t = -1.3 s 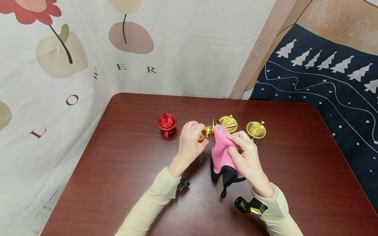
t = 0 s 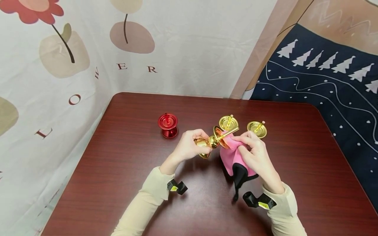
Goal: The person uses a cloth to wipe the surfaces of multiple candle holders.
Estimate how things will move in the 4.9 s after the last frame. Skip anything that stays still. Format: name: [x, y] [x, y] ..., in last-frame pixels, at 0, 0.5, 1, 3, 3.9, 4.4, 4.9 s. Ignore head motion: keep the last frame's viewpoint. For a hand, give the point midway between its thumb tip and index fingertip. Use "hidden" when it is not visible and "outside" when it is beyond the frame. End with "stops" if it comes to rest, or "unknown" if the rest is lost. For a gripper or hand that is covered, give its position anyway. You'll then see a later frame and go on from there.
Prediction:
gold candle holder: [214, 141] [213, 137] [214, 135] [220, 123] [217, 121] [224, 126] [216, 119]
pink cloth with black trim: [235, 157] [234, 159] [229, 160] hidden [220, 148] [217, 150] [215, 151]
left hand: [205, 146] [204, 143] [203, 138] [205, 133] [202, 132] [205, 134] [201, 129]

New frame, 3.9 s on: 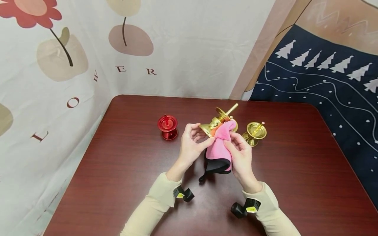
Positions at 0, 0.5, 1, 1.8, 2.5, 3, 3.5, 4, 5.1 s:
gold candle holder: [217, 122] [223, 127] [215, 120] [215, 121] [217, 126] [215, 128] [212, 130] [208, 130] [203, 122]
pink cloth with black trim: [220, 149] [217, 151] [215, 153] [219, 149] [219, 155] [219, 155] [219, 156] [221, 158] [230, 161]
right hand: [220, 138] [219, 136] [217, 138] [218, 139] [218, 139] [217, 140] [216, 141] [216, 142] [229, 148]

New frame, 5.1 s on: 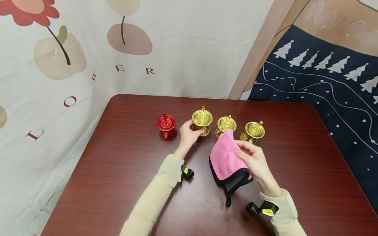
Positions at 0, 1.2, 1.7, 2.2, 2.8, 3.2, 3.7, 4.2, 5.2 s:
red candle holder: [167, 127] [167, 127] [167, 127] [167, 127] [167, 127] [167, 127] [168, 126] [167, 125] [175, 126]
pink cloth with black trim: [229, 161] [229, 159] [228, 158] [231, 155] [232, 154] [232, 154] [230, 154] [231, 154] [227, 150]
left hand: [197, 126] [193, 129] [191, 130] [181, 135] [165, 135] [160, 131] [162, 130] [162, 129] [168, 131]
right hand: [227, 148] [228, 147] [228, 146] [231, 143] [232, 142] [232, 142] [230, 143] [231, 143] [228, 138]

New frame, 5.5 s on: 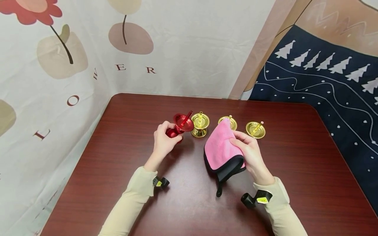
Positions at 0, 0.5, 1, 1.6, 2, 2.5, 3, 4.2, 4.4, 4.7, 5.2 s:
red candle holder: [180, 127] [192, 131] [199, 134] [203, 133] [204, 136] [204, 136] [204, 132] [201, 130] [203, 129] [204, 127] [200, 126]
pink cloth with black trim: [223, 149] [217, 146] [217, 145] [216, 144] [215, 148] [218, 144] [217, 146] [220, 137] [216, 141] stops
left hand: [173, 131] [183, 135] [190, 137] [194, 136] [194, 139] [194, 138] [193, 136] [190, 134] [193, 133] [193, 131] [190, 130]
right hand: [225, 136] [219, 135] [218, 133] [214, 135] [214, 137] [222, 133] [217, 136] [226, 129] [221, 132] [213, 131] [218, 133]

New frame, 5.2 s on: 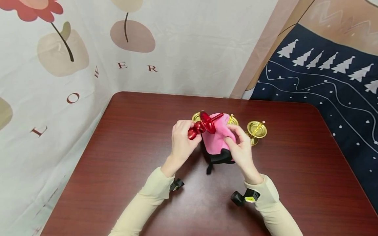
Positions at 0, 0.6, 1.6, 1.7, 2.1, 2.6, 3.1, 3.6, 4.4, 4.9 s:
red candle holder: [201, 126] [204, 127] [206, 128] [205, 128] [206, 132] [210, 138] [207, 130] [206, 130] [215, 128] [220, 126]
pink cloth with black trim: [217, 139] [221, 142] [221, 149] [220, 148] [224, 142] [226, 130] [224, 149] [224, 143] hidden hidden
left hand: [192, 130] [194, 129] [194, 131] [195, 131] [198, 135] [203, 142] [197, 133] [197, 133] [205, 136] [210, 136]
right hand: [220, 132] [221, 132] [217, 134] [217, 135] [224, 134] [228, 131] [221, 138] [224, 133] unknown

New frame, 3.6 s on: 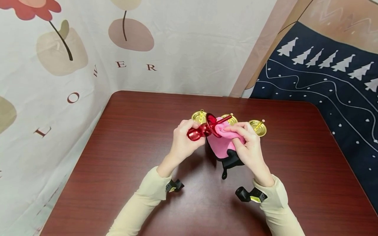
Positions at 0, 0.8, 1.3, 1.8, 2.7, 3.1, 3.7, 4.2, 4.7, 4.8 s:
red candle holder: [206, 129] [215, 127] [220, 126] [219, 121] [212, 117] [217, 121] [211, 117] [217, 120] [210, 121] [210, 120]
pink cloth with black trim: [224, 142] hidden hidden [223, 142] [218, 142] [215, 148] [212, 151] [219, 144] [217, 147] [218, 147]
left hand: [196, 133] [204, 135] [209, 136] [204, 130] [198, 126] [200, 128] [197, 124] [201, 131] [197, 128] [196, 128]

